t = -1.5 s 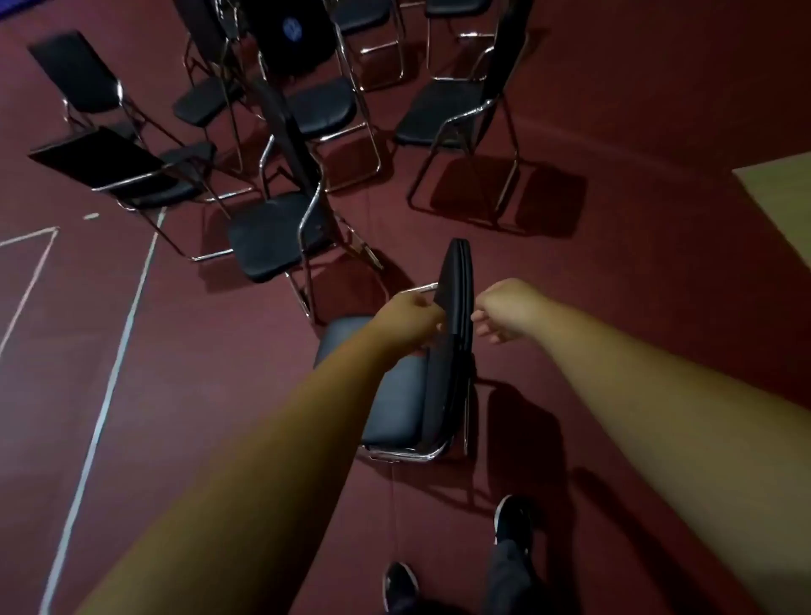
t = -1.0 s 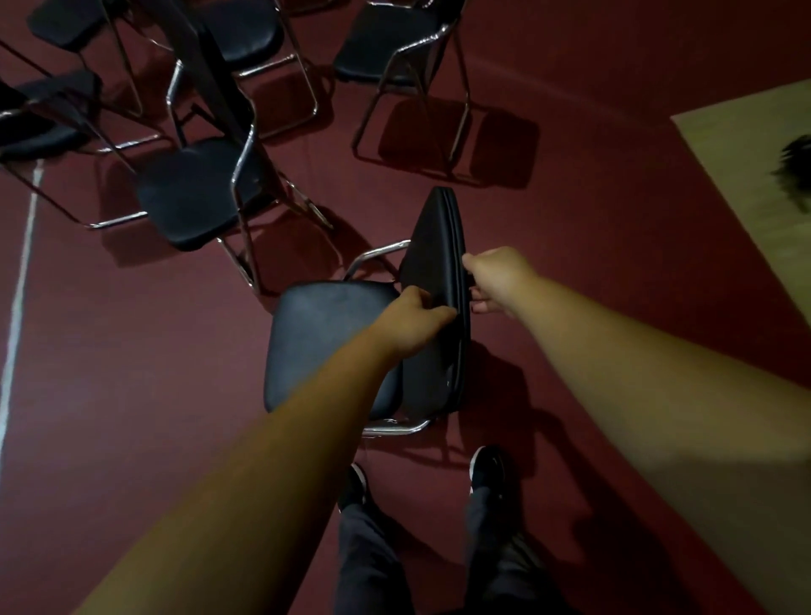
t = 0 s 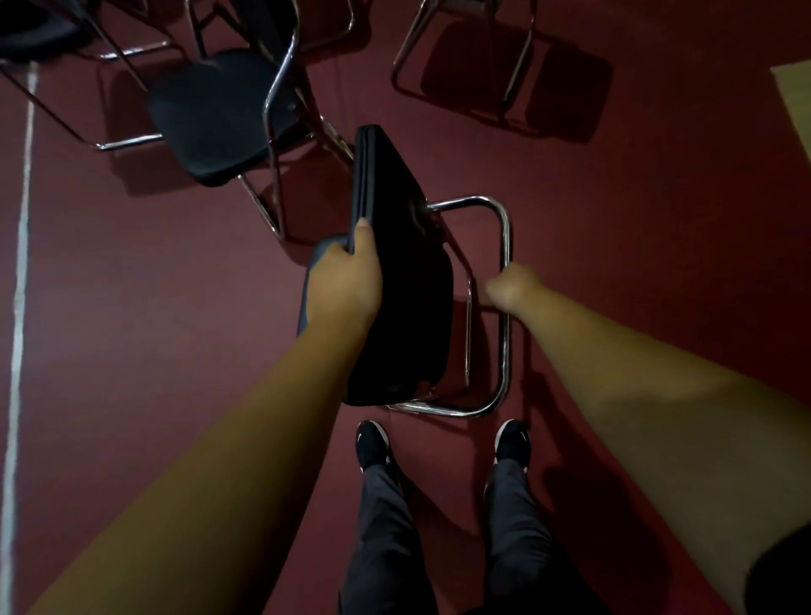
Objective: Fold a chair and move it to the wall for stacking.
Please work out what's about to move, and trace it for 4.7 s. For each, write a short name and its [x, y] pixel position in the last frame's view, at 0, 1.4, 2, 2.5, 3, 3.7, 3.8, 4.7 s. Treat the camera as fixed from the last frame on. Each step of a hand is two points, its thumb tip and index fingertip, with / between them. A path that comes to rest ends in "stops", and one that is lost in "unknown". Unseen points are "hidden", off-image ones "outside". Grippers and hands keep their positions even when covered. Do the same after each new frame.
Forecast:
black padded folding chair with chrome frame: [399, 302] [306, 315] [282, 312] [277, 311] [301, 322] [476, 344] [494, 341] [603, 326]
left hand: [357, 221]/[364, 261] [317, 259]/[319, 289] [280, 245]/[293, 260] [265, 258]/[277, 271] [312, 259]/[327, 257] [527, 328]/[527, 301] [517, 313]/[509, 308] [537, 338]/[523, 314]
right hand: [490, 281]/[497, 287] [359, 313]/[347, 319] [272, 212]/[335, 254] [274, 229]/[321, 251] [313, 232]/[341, 266] [534, 223]/[548, 247] [560, 228]/[567, 252] [636, 215]/[686, 230]

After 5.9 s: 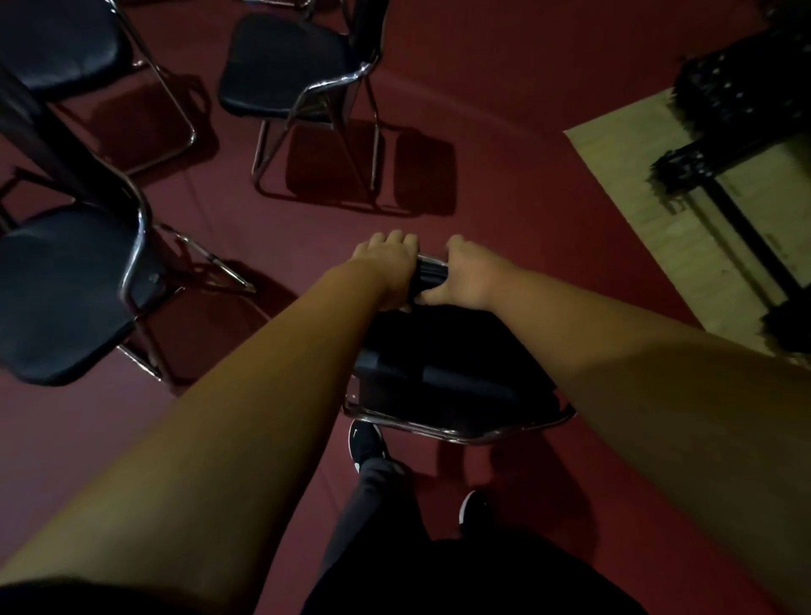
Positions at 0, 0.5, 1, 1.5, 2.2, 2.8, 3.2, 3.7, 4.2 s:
black padded folding chair with chrome frame: [450, 355] [452, 328] [515, 250] [623, 138] [576, 92] [508, 55] [535, 32] outside outside
left hand: [406, 312]/[407, 254] [396, 300]/[393, 244] [492, 216]/[475, 184] [598, 104]/[585, 69] [560, 55]/[535, 35] [491, 23]/[463, 8] [511, 4]/outside outside outside
right hand: [416, 304]/[449, 257] [477, 299]/[492, 260] [535, 221]/[544, 202] [648, 112]/[656, 98] [582, 58]/[596, 50] [513, 12]/outside outside outside outside

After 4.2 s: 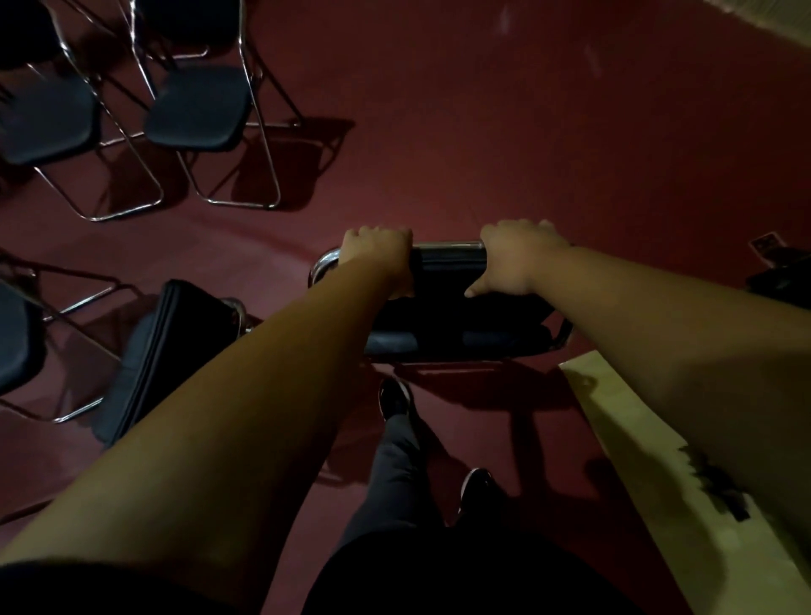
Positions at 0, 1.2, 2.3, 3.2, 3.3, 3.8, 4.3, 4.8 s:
black padded folding chair with chrome frame: [446, 311] [406, 158] outside outside outside outside outside outside
left hand: [415, 293]/[401, 250] [373, 143]/[354, 123] outside outside outside outside outside outside
right hand: [461, 297]/[489, 253] [431, 118]/[429, 98] outside outside outside outside outside outside

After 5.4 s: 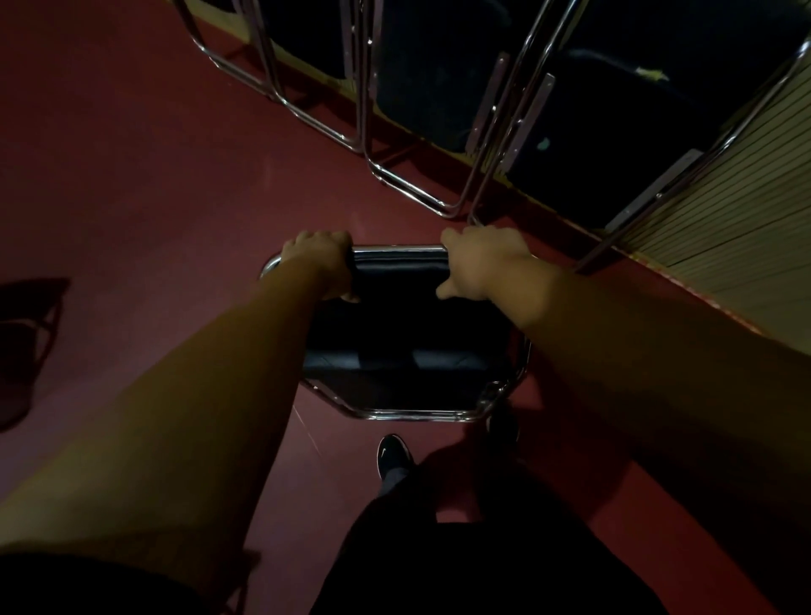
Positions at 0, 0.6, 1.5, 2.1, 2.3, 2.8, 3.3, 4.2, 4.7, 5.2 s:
black padded folding chair with chrome frame: [412, 336] [548, 262] [658, 100] [648, 84] [669, 68] [690, 49] outside outside hidden hidden
left hand: [358, 304]/[343, 256] [498, 230]/[485, 191] [622, 69]/[626, 38] [623, 58]/[627, 22] [634, 42]/[639, 9] [650, 21]/outside outside outside outside outside
right hand: [433, 295]/[451, 244] [573, 240]/[580, 215] [687, 99]/[720, 78] [698, 72]/[719, 59] [711, 60]/[730, 48] [721, 43]/[745, 32] outside outside outside outside

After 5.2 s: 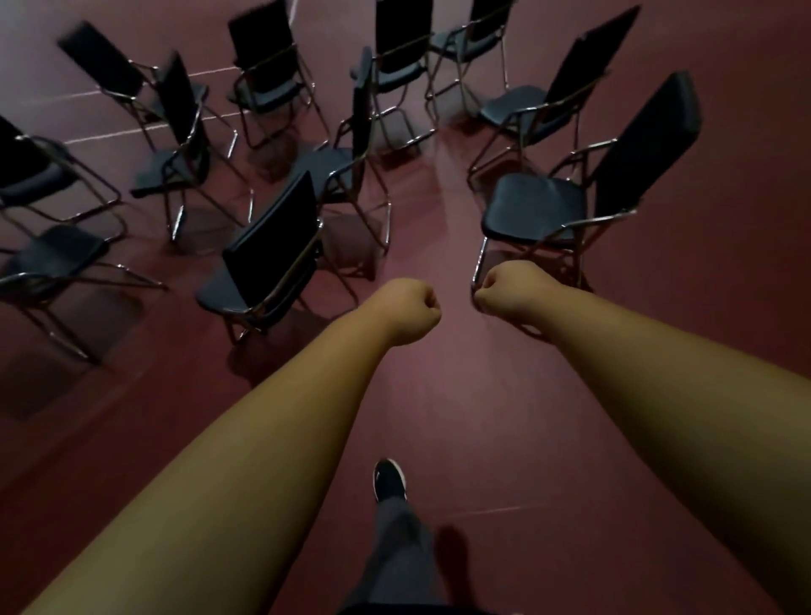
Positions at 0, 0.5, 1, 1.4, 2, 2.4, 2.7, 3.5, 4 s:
black padded folding chair with chrome frame: [269, 276] [269, 276] [266, 268] [276, 275] [275, 279] [268, 278] [272, 278] [282, 281] [288, 278]
left hand: [433, 311]/[429, 315] [286, 202]/[289, 209] [263, 199]/[253, 198] [285, 207]/[270, 208] [237, 188]/[235, 190] [198, 180]/[194, 185] [201, 184]/[194, 181] [218, 186]/[217, 187] [213, 191]/[216, 195]
right hand: [482, 295]/[492, 305] [327, 191]/[340, 200] [288, 183]/[299, 191] [285, 184]/[305, 191] [235, 161]/[261, 169] [200, 161]/[227, 176] [213, 161]/[234, 189] [273, 240]/[284, 248] [268, 241]/[298, 252]

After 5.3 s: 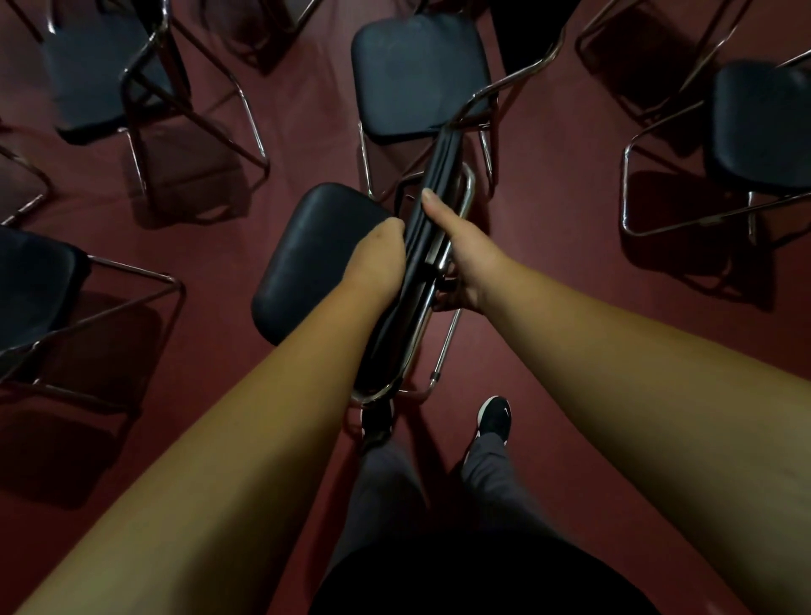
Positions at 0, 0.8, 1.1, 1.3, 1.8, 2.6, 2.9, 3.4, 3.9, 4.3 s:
black padded folding chair with chrome frame: [374, 279] [392, 275] [451, 299] [510, 312] [579, 334] [618, 346] [624, 346] [640, 334] [645, 281] [587, 197]
left hand: [401, 224]/[419, 251] [412, 232]/[431, 262] [526, 258]/[510, 277] [615, 280]/[562, 297] [637, 321]/[613, 314] [562, 329]/[569, 250] [567, 309]/[582, 251] [650, 214]/[656, 190] [598, 158]/[637, 91] [552, 114]/[563, 85]
right hand: [421, 196]/[406, 240] [423, 202]/[425, 251] [506, 188]/[504, 217] [598, 219]/[586, 237] [676, 244]/[665, 269] [695, 255]/[709, 273] [685, 247]/[716, 263] [674, 224]/[702, 235] [615, 161]/[651, 153] [558, 109]/[596, 86]

